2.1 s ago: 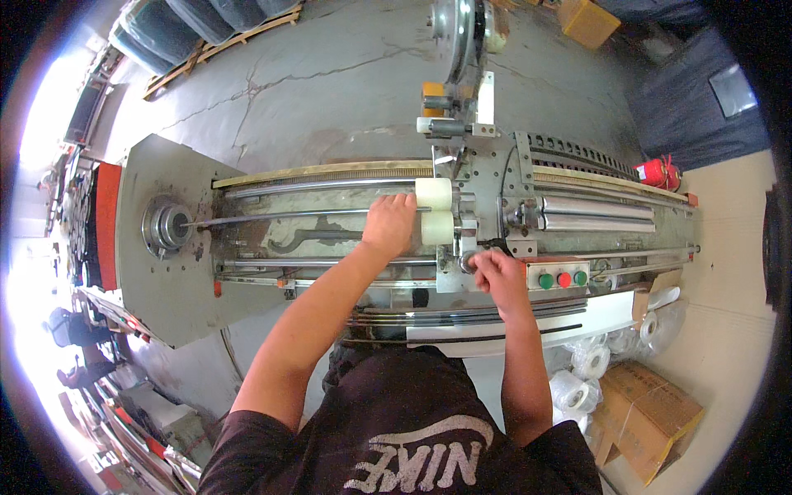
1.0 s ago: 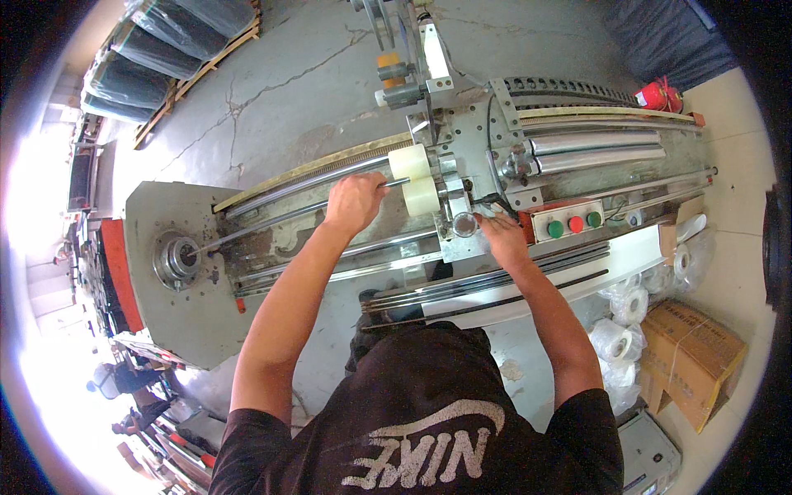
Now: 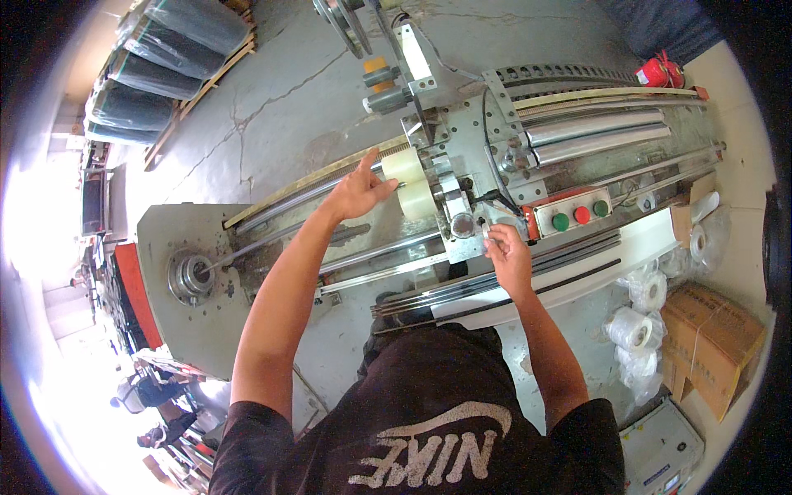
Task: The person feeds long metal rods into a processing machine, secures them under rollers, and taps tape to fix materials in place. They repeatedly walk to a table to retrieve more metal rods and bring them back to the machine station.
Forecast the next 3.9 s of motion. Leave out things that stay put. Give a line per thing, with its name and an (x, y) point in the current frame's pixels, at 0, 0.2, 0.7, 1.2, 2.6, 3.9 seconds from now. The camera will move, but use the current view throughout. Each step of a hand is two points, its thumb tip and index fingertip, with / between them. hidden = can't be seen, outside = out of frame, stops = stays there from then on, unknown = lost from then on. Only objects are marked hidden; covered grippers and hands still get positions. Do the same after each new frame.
film-wrapped gray metal rod: (297, 228) (300, 225) (287, 224) (280, 219) (267, 221) (281, 212)
small piece of white tape: (486, 231) (489, 238) (437, 208) (404, 200) (412, 203) (402, 191)
left hand: (392, 187)/(374, 149) (402, 183)/(382, 152) (395, 175)/(389, 177) (396, 175)/(388, 178) (390, 173)/(385, 173) (397, 177)/(398, 180)
right hand: (487, 242)/(492, 228) (488, 247)/(495, 234) (437, 220)/(446, 208) (404, 191)/(418, 189) (423, 186)/(417, 192) (391, 215)/(387, 219)

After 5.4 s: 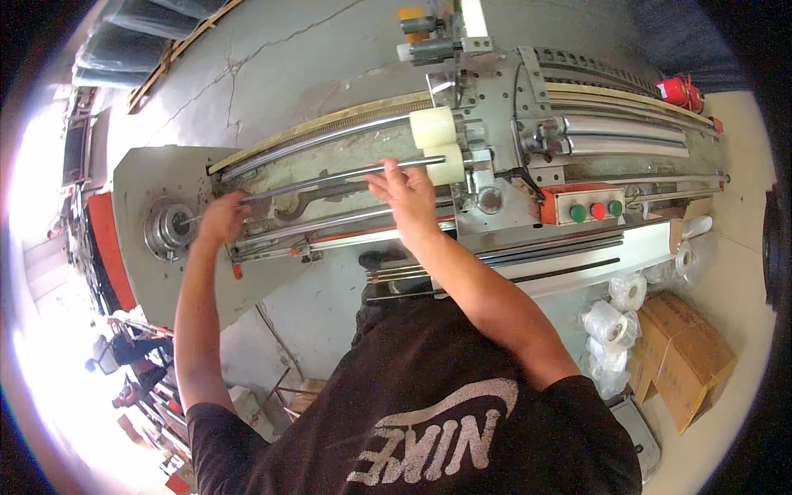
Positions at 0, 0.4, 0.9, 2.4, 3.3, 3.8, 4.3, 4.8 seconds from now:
film-wrapped gray metal rod: (319, 181) (399, 215) (504, 261) (513, 261) hidden hidden hidden hidden
black rod with metal tip: (497, 285) (497, 285) (497, 285) (508, 282) (530, 130) (523, 120) (531, 125) (532, 137)
clear wrapping film strip: hidden hidden hidden hidden hidden (428, 105) (400, 111) (412, 119)
left hand: (262, 207)/(258, 190) (284, 239)/(285, 230) (402, 281)/(397, 272) (354, 269)/(367, 286) (365, 163)/(370, 169) (420, 95)/(408, 87) (400, 125)/(401, 131) (412, 168)/(413, 169)
right hand: (390, 161)/(381, 168) (587, 188)/(575, 183) (610, 238)/(605, 237) (468, 273)/(468, 263) (478, 156)/(476, 141) (482, 157)/(476, 142) (484, 165)/(478, 152) (490, 176)/(484, 162)

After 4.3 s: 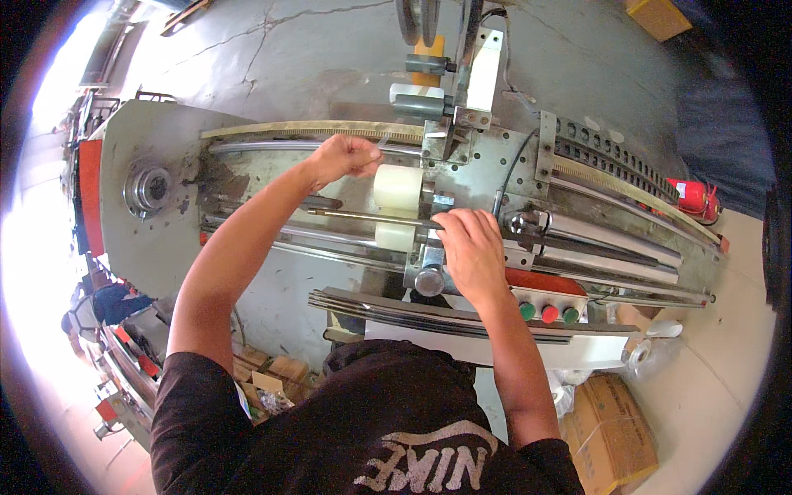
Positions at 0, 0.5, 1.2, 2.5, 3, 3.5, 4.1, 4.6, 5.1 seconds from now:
black rod with metal tip: (489, 231) (483, 247) (484, 252) (481, 255) (481, 250) (480, 242) (477, 234) (492, 237) (508, 245)
clear wrapping film strip: (385, 139) (394, 152) (400, 155) (406, 156) (407, 157) (406, 157) (409, 157) (409, 157) hidden
left hand: (378, 157)/(378, 162) (375, 205)/(377, 204) (377, 208)/(370, 193) (378, 241)/(380, 226) (376, 234)/(382, 186) (377, 230)/(377, 180) (356, 223)/(355, 216) (394, 255)/(406, 214) (386, 243)/(406, 209)
right hand: (441, 234)/(439, 219) (442, 249)/(440, 233) (442, 255)/(439, 240) (428, 242)/(425, 228) (429, 241)/(427, 227) (436, 242)/(442, 227) (450, 234)/(456, 215) (464, 224)/(464, 219) (558, 327)/(585, 317)

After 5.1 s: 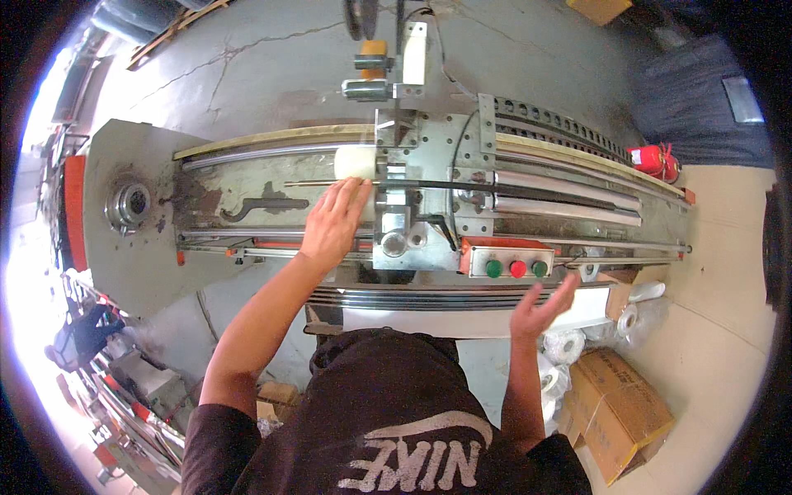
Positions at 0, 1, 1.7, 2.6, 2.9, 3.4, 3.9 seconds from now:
black rod with metal tip: (455, 186) (447, 187) (398, 181) (307, 171) stops
left hand: (351, 218)/(365, 182) (355, 212)/(365, 179) (301, 208)/(311, 177) (216, 205)/(214, 177) (211, 201)/(203, 166) (211, 192)/(204, 161) (212, 186)/(209, 166)
right hand: (529, 277)/(553, 260) (393, 317)/(387, 292) (354, 323)/(347, 298) (421, 196)/(456, 163) (426, 194)/(459, 162) (423, 201)/(453, 167) (420, 200)/(444, 164)

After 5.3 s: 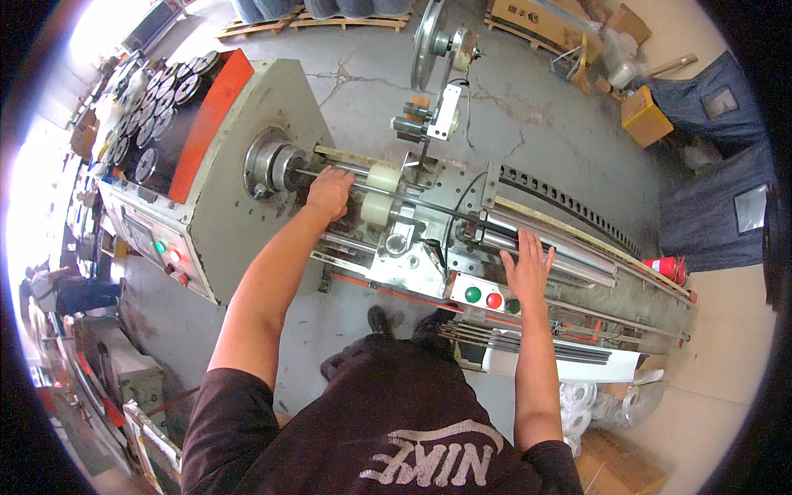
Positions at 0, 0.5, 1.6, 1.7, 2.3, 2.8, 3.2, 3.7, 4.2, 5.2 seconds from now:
black rod with metal tip: (439, 209) (420, 204) (403, 204) (399, 203) (400, 208) (388, 204) (382, 203) (370, 203) (355, 197) (357, 198)
left hand: (340, 201)/(349, 180) (348, 206)/(363, 177) (355, 213)/(368, 184) (363, 210)/(373, 194) (329, 206)/(340, 182) (359, 219)/(370, 193) (351, 217)/(362, 189) (323, 208)/(329, 190) (387, 221)/(391, 207) (328, 206)/(333, 189)
right hand: (503, 254)/(522, 230) (486, 249)/(503, 225) (475, 248)/(492, 225) (471, 248)/(489, 224) (478, 237)/(485, 222) (477, 235)/(467, 226) (412, 235)/(436, 212) (413, 234)/(441, 213) (429, 235)/(451, 215) (432, 235)/(452, 216)

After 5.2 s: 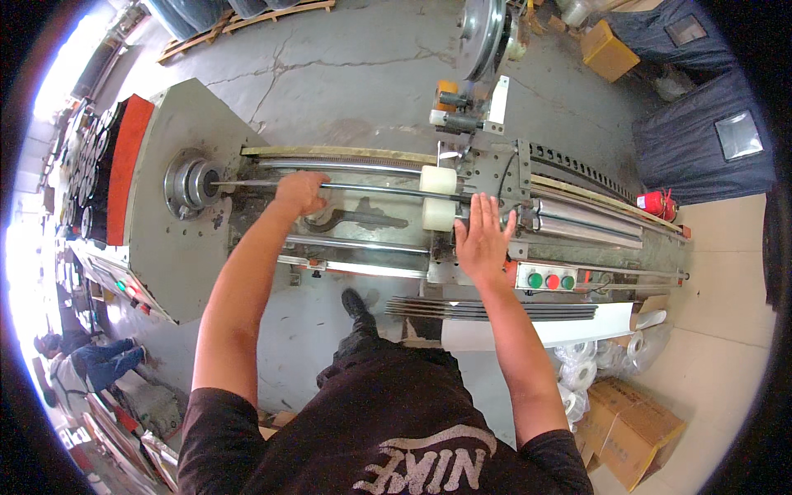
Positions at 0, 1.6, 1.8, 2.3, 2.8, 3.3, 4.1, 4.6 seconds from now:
black rod with metal tip: (356, 187) (333, 197) (331, 197) (329, 192) (331, 187) (334, 186) (329, 183) (334, 180)
small piece of white tape: hidden hidden hidden hidden hidden hidden (493, 273) (479, 244)
left hand: (323, 204)/(324, 181) (404, 219)/(405, 202) (416, 218)/(420, 202) (417, 212)/(423, 191) (420, 216)/(424, 185) (427, 200)/(422, 161) (440, 194)/(426, 162) (442, 189)/(431, 160)
right hand: (459, 223)/(478, 196) (443, 161)/(446, 166) (458, 148)/(452, 157) (474, 218)/(465, 225) (492, 279)/(491, 259) (481, 264)/(473, 251) (491, 281)/(497, 270) (479, 250)/(485, 241)

